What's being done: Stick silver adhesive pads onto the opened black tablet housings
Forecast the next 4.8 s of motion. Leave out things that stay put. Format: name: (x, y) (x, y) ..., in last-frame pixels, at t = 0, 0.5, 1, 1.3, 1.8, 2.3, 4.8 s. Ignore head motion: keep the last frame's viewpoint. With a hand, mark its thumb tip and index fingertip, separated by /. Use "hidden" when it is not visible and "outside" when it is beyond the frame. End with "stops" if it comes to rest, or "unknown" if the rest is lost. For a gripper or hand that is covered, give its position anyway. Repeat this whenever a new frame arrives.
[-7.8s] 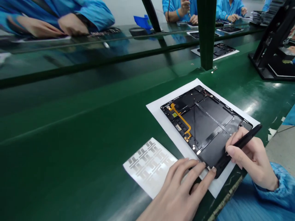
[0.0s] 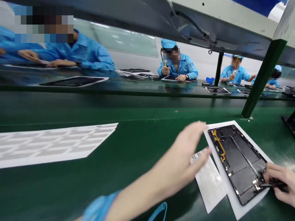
black tweezers: (273, 185) (222, 158) (220, 159) (220, 158) (218, 158) (272, 172) (268, 191)
silver adhesive pad: hidden hidden hidden hidden (213, 180) (243, 170) (239, 191)
left hand: (209, 163)/(210, 142) (218, 202)/(219, 159) (221, 205)/(220, 161) (220, 206)/(219, 160) (219, 205)/(219, 156) (220, 196)/(230, 181) unknown
right hand: (277, 185)/(269, 187) (215, 154)/(220, 171) (214, 165)/(217, 166) (213, 164)/(220, 166) (210, 165)/(217, 169) (252, 170)/(257, 175) (252, 182)/(251, 197)

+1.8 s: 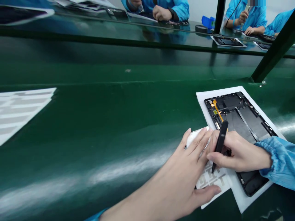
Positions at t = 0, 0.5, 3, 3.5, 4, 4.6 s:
black tweezers: (220, 145) outside (288, 190) (283, 185) (287, 185) (281, 184)
silver adhesive pad: (212, 174) (257, 167) (246, 184) (245, 185) (249, 185) (249, 185)
left hand: (217, 187)/(220, 136) (221, 192)/(235, 174) unknown
right hand: (208, 155)/(218, 161) (276, 173)/(282, 178) (267, 179)/(262, 193) (259, 174)/(263, 196) (264, 171)/(266, 195) (259, 172)/(265, 195)

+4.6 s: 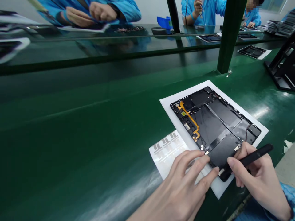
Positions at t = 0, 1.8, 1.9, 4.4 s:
black tweezers: (247, 160) (243, 155) (245, 151) (231, 131)
right hand: (227, 156)/(237, 174) (227, 161)/(228, 166) (229, 158)/(229, 164) (217, 126)/(221, 135)

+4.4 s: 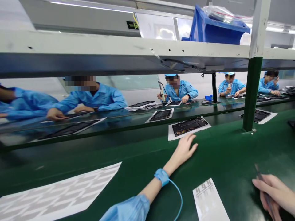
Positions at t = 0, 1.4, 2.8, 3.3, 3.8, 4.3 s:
black tweezers: (265, 192) (213, 152) hidden hidden hidden hidden
black tablet housing on white paper: (258, 115) (258, 115) (258, 115) (241, 119) (238, 118) (237, 119)
left hand: (198, 142)/(197, 136) (216, 161)/(216, 157) (217, 160)/(219, 153) stops
right hand: (249, 180)/(256, 196) (208, 155)/(208, 153) (221, 136)/(222, 133) (230, 126)/(232, 123) stops

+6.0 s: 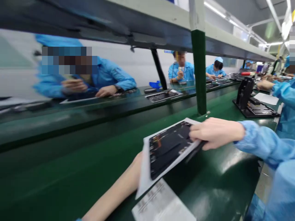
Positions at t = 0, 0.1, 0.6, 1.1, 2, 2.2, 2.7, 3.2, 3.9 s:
black tweezers: (195, 152) (218, 164) (221, 150) (167, 202) (171, 199) (169, 201) (229, 174) (233, 184) (233, 188)
black tablet housing on white paper: (171, 147) (186, 156) (205, 171) stops
silver adhesive pad: hidden hidden hidden hidden outside outside (209, 208) (208, 211) (208, 215)
left hand: (165, 156)/(165, 147) (158, 162)/(160, 154) outside/(185, 191) outside/(183, 186) outside/(184, 187) outside/(188, 188) outside/(189, 215) outside outside
right hand: (201, 144)/(199, 145) (221, 153)/(219, 157) (208, 156)/(214, 175) outside/(168, 217) (161, 214)/(170, 216) outside/(167, 220) (215, 183)/(223, 190) (217, 190)/(225, 206) (218, 191)/(225, 208)

